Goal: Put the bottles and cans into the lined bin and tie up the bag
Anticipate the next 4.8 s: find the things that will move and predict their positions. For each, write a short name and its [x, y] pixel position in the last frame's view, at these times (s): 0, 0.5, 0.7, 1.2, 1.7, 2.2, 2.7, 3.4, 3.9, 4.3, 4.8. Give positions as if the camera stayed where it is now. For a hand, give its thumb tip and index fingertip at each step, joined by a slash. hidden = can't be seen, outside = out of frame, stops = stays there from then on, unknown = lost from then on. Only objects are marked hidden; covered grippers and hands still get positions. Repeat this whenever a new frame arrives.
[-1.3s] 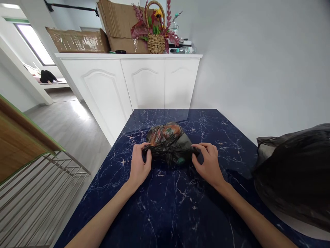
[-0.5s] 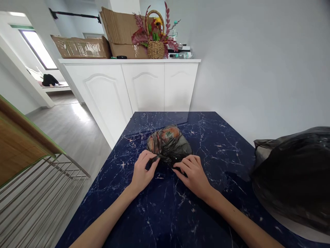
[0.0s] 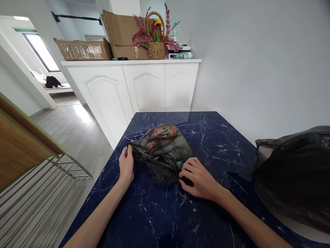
small black plastic bag: [164, 154] [167, 154] [167, 155] [167, 152] [169, 151] [167, 149] [167, 148] [169, 152] [171, 154] [172, 156] [169, 166]
clear bottle with teal cap: hidden hidden hidden [179, 165] [179, 165] [172, 164] [172, 166] [111, 148] [114, 148] stops
clear bottle with teal cap: hidden hidden hidden hidden hidden hidden hidden [193, 156] [193, 157] [196, 158] [215, 189]
left hand: [132, 144]/[135, 148] [160, 169]/[168, 168] [162, 168]/[165, 170] [155, 160]/[151, 168] [156, 162]/[160, 155] [164, 166]/[175, 161] [168, 169]/[175, 162] [85, 144]/[83, 134] [110, 135]/[104, 130] [112, 141]/[91, 129] [154, 187]/[156, 175]
right hand: [181, 178]/[181, 180] [176, 181]/[167, 175] [177, 179]/[170, 176] [187, 164]/[192, 175] [182, 168]/[186, 163] [181, 170]/[178, 166] [189, 161]/[184, 157] [193, 159]/[194, 151] [191, 159]/[196, 152] [196, 158]/[199, 154] [227, 185]/[231, 180]

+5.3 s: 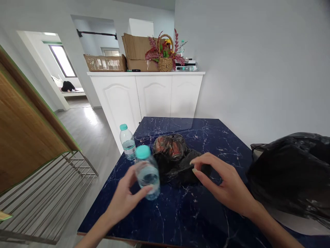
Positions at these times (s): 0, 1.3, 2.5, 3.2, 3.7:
small black plastic bag: [175, 160] [175, 156] [191, 167] [180, 158] [182, 165]
clear bottle with teal cap: [148, 174] [119, 153] stops
orange soda can: hidden hidden hidden [198, 185] [175, 203]
left hand: [150, 184]/[147, 164] [162, 191]/[169, 184] [182, 160]/[182, 165] [169, 140]/[168, 137] [169, 232]/[163, 184]

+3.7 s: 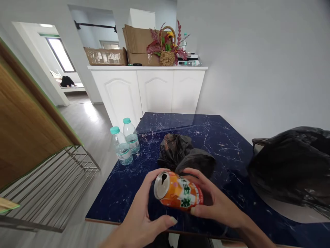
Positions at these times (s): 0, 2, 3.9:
small black plastic bag: [185, 156] [182, 152] [175, 166]
orange soda can: [178, 192] [113, 167] [113, 167]
left hand: [174, 215]/[167, 173] [167, 149]/[171, 147] [173, 156]/[173, 148]
right hand: [192, 213]/[180, 172] [188, 141]/[186, 133] [141, 137]/[138, 129]

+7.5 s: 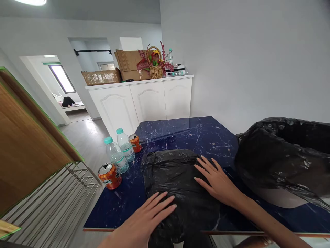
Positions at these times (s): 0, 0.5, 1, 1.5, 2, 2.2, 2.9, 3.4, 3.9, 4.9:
small black plastic bag: [176, 187] [178, 180] [179, 171] [173, 175] [184, 181] [185, 187] [158, 185] [157, 183] [155, 181] [167, 173]
left hand: outside/[175, 205] [145, 173]/[150, 177] [176, 177]/[180, 162] [163, 171]/[166, 162] [186, 182]/[189, 167] [175, 185]/[182, 172] [163, 210]/[163, 193] [149, 190]/[152, 197] [156, 192]/[159, 174] [162, 175]/[158, 171]
right hand: [196, 180]/[193, 166] [211, 186]/[206, 184] [190, 173]/[184, 160] [191, 167]/[188, 159] [205, 182]/[205, 181] [202, 183]/[199, 183] [154, 164]/[155, 161] [170, 196]/[165, 190] [160, 178]/[152, 171] [194, 191]/[190, 170]

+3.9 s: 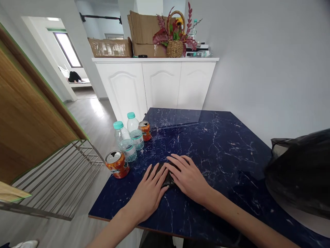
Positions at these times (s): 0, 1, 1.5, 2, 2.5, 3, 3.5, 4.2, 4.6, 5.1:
small black plastic bag: [167, 176] [182, 170] [231, 138] [255, 138] [252, 144] stops
bin with black liner: [303, 183] [303, 183] [303, 183] [303, 183] [303, 183] [303, 183] [303, 183] [280, 170] [264, 161] [227, 152]
left hand: [168, 188]/[173, 170] [176, 171]/[170, 166] [240, 136]/[225, 129] [252, 145]/[256, 138] [231, 153]/[234, 143] [178, 165]/[181, 156] [177, 167]/[181, 159] [177, 169]/[181, 161] [173, 188]/[179, 178] [131, 133]/[129, 126]
right hand: [173, 174]/[164, 165] [213, 194]/[208, 170] [230, 197]/[222, 174] [225, 195]/[223, 172] [229, 194]/[219, 174] [210, 152]/[216, 141] [217, 145]/[223, 139] unknown

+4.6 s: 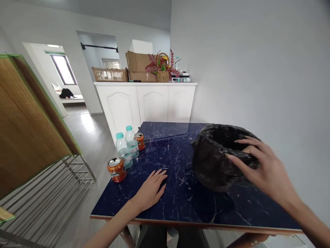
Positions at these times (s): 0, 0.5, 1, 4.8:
orange soda can: [140, 141] [140, 141] [140, 141] [157, 110]
bin with black liner: [225, 157] [203, 153] [199, 152] [199, 152]
left hand: [165, 185]/[170, 177] [133, 140]/[131, 136] [142, 126]/[135, 126] [161, 99]/[156, 83]
right hand: [231, 157]/[240, 160] [218, 180]/[238, 157] [223, 182]/[228, 171] [235, 145]/[230, 140]

